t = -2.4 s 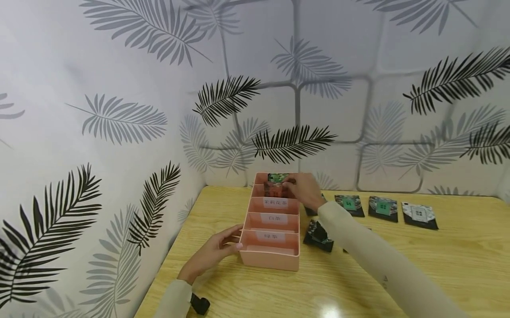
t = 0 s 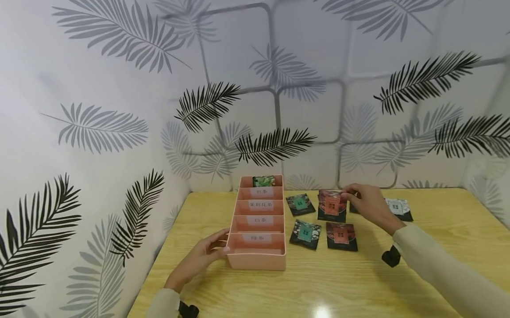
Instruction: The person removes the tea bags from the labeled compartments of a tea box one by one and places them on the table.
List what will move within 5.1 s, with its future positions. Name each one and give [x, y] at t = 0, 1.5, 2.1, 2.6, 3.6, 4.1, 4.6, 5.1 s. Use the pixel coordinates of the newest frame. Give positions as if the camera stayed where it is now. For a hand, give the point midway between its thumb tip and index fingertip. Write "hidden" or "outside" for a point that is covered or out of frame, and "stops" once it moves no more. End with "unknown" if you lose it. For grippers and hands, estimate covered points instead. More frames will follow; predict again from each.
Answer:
red and black tea bag: [332, 205] [381, 236] [383, 240] [381, 240] [379, 236] stops
right hand: [335, 192] [375, 217] [377, 222] [378, 223] [359, 204] [338, 197] [319, 192] [300, 185]

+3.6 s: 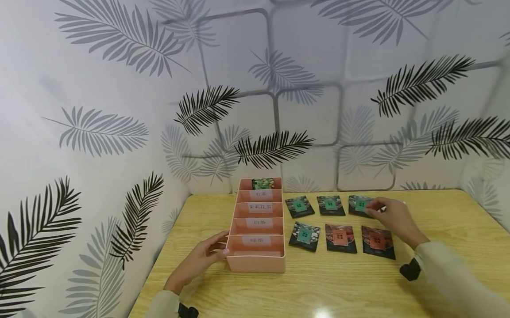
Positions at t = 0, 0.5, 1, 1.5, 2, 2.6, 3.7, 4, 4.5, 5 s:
green and black tea bag: [263, 184] [263, 184] [263, 184] [263, 184] [263, 184] [263, 184] [263, 183] [262, 183] [264, 180] [272, 175]
right hand: [358, 206] [337, 199] [318, 194] [299, 187] [282, 184] [273, 182] [270, 182] [269, 181] [271, 173] [278, 168]

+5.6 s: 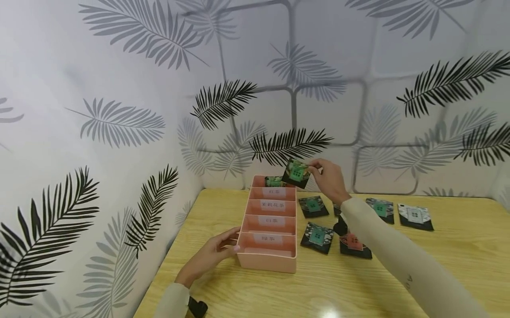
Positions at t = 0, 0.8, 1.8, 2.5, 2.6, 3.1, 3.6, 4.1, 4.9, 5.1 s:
green and black tea bag: [296, 173] [317, 183] [347, 200] [375, 213] [379, 215] [403, 226] [423, 237] [437, 244] [438, 254] [438, 254]
right hand: [305, 166] [323, 175] [352, 190] [380, 199] [384, 201] [404, 208] [422, 214] [432, 219] [432, 231] [432, 231]

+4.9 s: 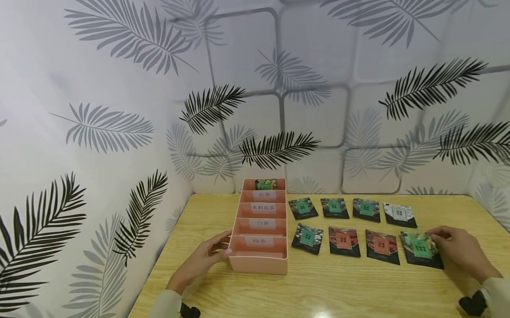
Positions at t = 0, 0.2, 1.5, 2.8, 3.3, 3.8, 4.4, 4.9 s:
right hand: [416, 227] [416, 228] [394, 211] [349, 196] [329, 191] [305, 188] [283, 181] [274, 180]

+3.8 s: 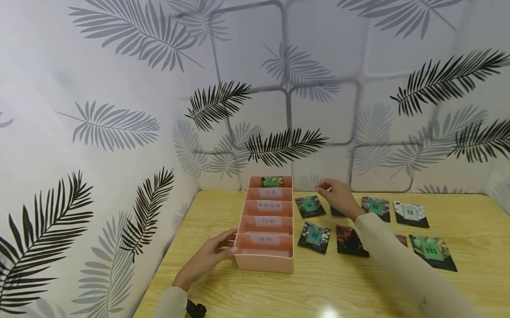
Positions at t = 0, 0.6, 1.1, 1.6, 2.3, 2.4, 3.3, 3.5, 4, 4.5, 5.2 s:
green and black tea bag: [272, 182] [272, 182] [272, 182] [271, 182] [270, 182] [271, 182] [275, 175] [279, 175] [290, 177] [304, 189] [321, 213]
right hand: [312, 186] [289, 179] [280, 178] [279, 176] [276, 180] [276, 180] [283, 168] [287, 167] [298, 169] [313, 179] [329, 198]

